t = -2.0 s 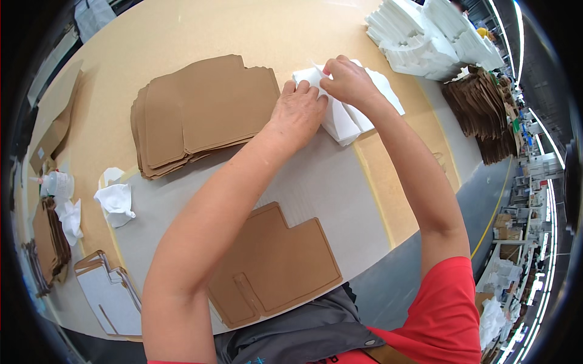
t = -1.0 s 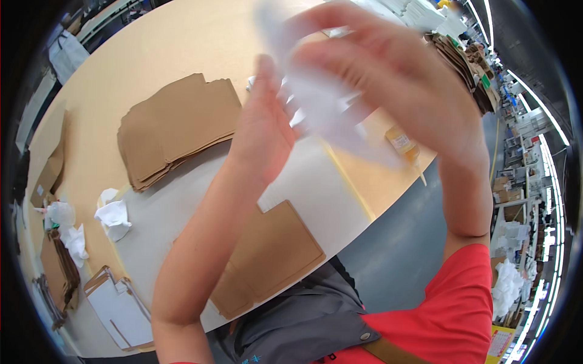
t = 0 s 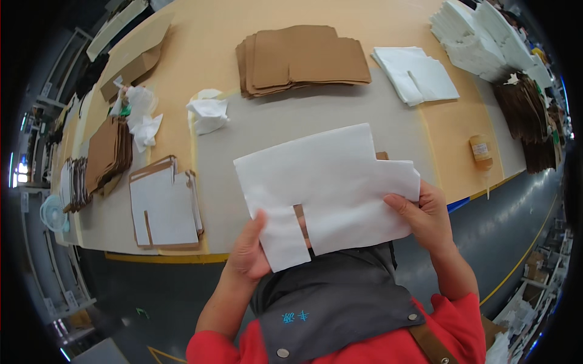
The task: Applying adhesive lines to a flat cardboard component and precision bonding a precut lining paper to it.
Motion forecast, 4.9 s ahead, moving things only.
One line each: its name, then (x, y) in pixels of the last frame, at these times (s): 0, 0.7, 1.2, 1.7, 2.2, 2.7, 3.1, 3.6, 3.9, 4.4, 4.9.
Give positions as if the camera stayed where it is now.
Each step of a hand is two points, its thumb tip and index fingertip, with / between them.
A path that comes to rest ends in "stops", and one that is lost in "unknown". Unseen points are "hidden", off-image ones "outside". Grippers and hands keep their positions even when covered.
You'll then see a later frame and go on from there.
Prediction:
white slotted lining sheet: (323, 193) (332, 202) (335, 193) stops
left hand: (245, 204)/(283, 194) (284, 213)/(291, 202) (289, 197)/(280, 177) (289, 192)/(279, 172) (289, 192)/(280, 174) (292, 193)/(282, 173) (291, 198)/(278, 170) (296, 201)/(285, 178) (295, 203)/(286, 179) (296, 201)/(288, 176) (296, 216)/(281, 183)
right hand: (387, 199)/(382, 181) (389, 212)/(384, 202) (389, 194)/(385, 183) (384, 188)/(381, 180) stops

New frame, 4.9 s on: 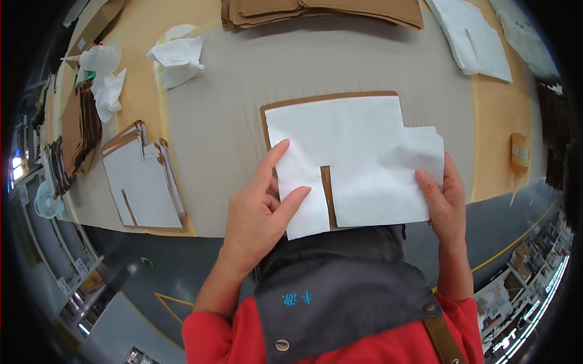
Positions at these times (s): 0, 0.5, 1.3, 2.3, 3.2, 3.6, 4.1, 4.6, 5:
left hand: (301, 194)/(282, 147) (299, 205)/(271, 146) (299, 204)/(270, 144) (342, 185)/(365, 157) (362, 166)/(392, 142) (366, 170)/(397, 144) (378, 171)/(406, 149) (386, 201)/(410, 182) (385, 208)/(412, 198)
right hand: (420, 170)/(417, 153) (420, 170)/(418, 151) (409, 179)/(418, 150) (404, 182)/(421, 151) (414, 179)/(430, 146) (415, 180)/(429, 146) (414, 192)/(432, 158) (417, 203)/(433, 176) (435, 202)/(454, 180)

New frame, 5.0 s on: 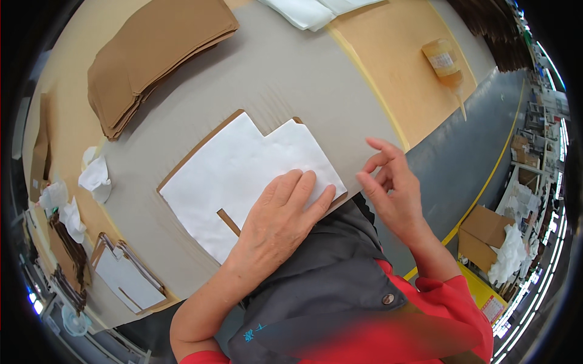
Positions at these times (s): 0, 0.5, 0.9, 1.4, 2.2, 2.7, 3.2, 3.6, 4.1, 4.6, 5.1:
left hand: (306, 212)/(327, 189) (305, 211)/(338, 189) (212, 209)/(191, 181) (205, 219)/(181, 188) (218, 275)/(227, 258) (224, 224)/(195, 194) (241, 226)/(203, 196) (212, 190)/(179, 165) unknown
right hand: (360, 176)/(370, 141) (357, 176)/(361, 145) (263, 207)/(245, 142) (260, 197)/(237, 129) (273, 255)/(252, 246) (261, 228)/(234, 175) (265, 239)/(239, 190) (234, 189)/(218, 137) (267, 232)/(248, 177) (273, 196)/(268, 114) (200, 181)/(192, 172)

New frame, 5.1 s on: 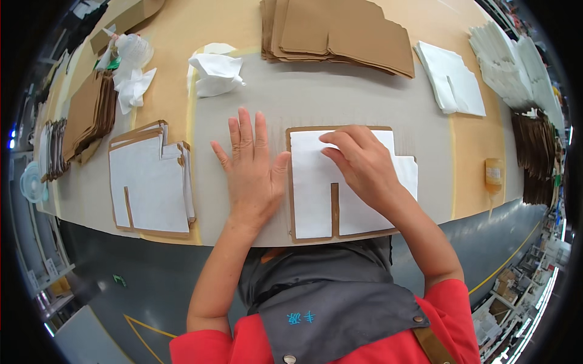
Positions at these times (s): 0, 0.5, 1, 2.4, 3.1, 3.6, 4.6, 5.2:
white slotted lining sheet: (353, 184) (352, 184) (353, 183) (394, 295) (466, 161) stops
left hand: (289, 152)/(260, 114) (280, 154)/(266, 124) (299, 165)/(279, 130) (280, 148)/(299, 137) (300, 214)/(336, 214) (302, 242)/(320, 231) (362, 209)/(373, 171) (393, 262)/(414, 231)
right hand: (328, 152)/(330, 141) (321, 143)/(323, 141) (328, 150)/(325, 146) (411, 340)/(409, 340) (482, 144)/(485, 126) (352, 257)/(348, 232) (365, 147)/(365, 101) (367, 138)/(367, 119)

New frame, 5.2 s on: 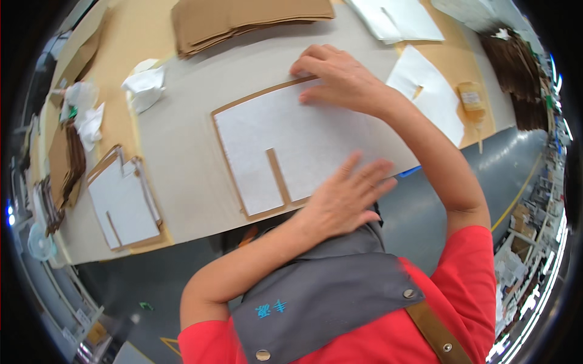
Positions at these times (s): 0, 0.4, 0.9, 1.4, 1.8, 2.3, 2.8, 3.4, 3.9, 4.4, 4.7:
white slotted lining sheet: (301, 146) (304, 143) (250, 163) (120, 194) stops
brown notched cardboard panel: (299, 146) (302, 143) (247, 163) (119, 194) stops
brown notched cardboard panel: (255, 11) (255, 11) (255, 11) (255, 11) (255, 11) outside outside outside (295, 144) stops
left hand: (377, 219)/(392, 180) (303, 193)/(288, 139) (229, 212)/(226, 196) (104, 217)/(103, 211) (96, 225)/(90, 217) (103, 176)/(101, 163) outside outside (241, 158)/(233, 126) (238, 161)/(231, 140) (276, 166)/(258, 120)
right hand: (305, 93)/(299, 74) (311, 93)/(316, 75) (336, 87)/(336, 73) (109, 156)/(115, 143) (209, 34)/(213, 29) (244, 30)/(239, 34) outside outside (357, 125)/(364, 98) (357, 123)/(369, 87) (469, 85)/(491, 73)

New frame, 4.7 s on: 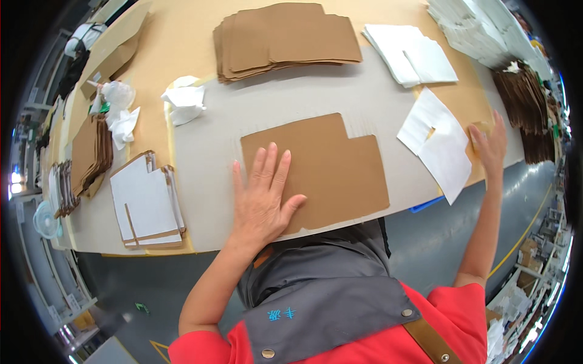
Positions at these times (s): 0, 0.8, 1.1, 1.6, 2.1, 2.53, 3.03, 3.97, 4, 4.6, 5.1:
amber glue bottle with nozzle: (479, 138) (509, 157) (444, 150) (409, 133) (315, 167) (311, 181) (336, 180) (409, 150) (410, 150) (420, 180) (439, 175)
left hand: (297, 194)/(285, 151) (340, 181)/(336, 137) (250, 169)/(248, 157) (270, 187)/(262, 164) (272, 187)/(261, 163) (272, 189)/(262, 162) (271, 188)/(262, 163) (264, 187)/(254, 166) (264, 187)/(254, 166) (260, 183)/(252, 163) (254, 184)/(249, 164)
right hand: (477, 123)/(497, 109) (527, 170)/(508, 139) (463, 163)/(447, 141) (429, 143)/(405, 119) (295, 215)/(319, 136) (298, 222)/(304, 158) (313, 218)/(336, 157) (384, 177)/(434, 128) (388, 173)/(436, 126) (389, 211)/(440, 157) (423, 196)/(460, 157)

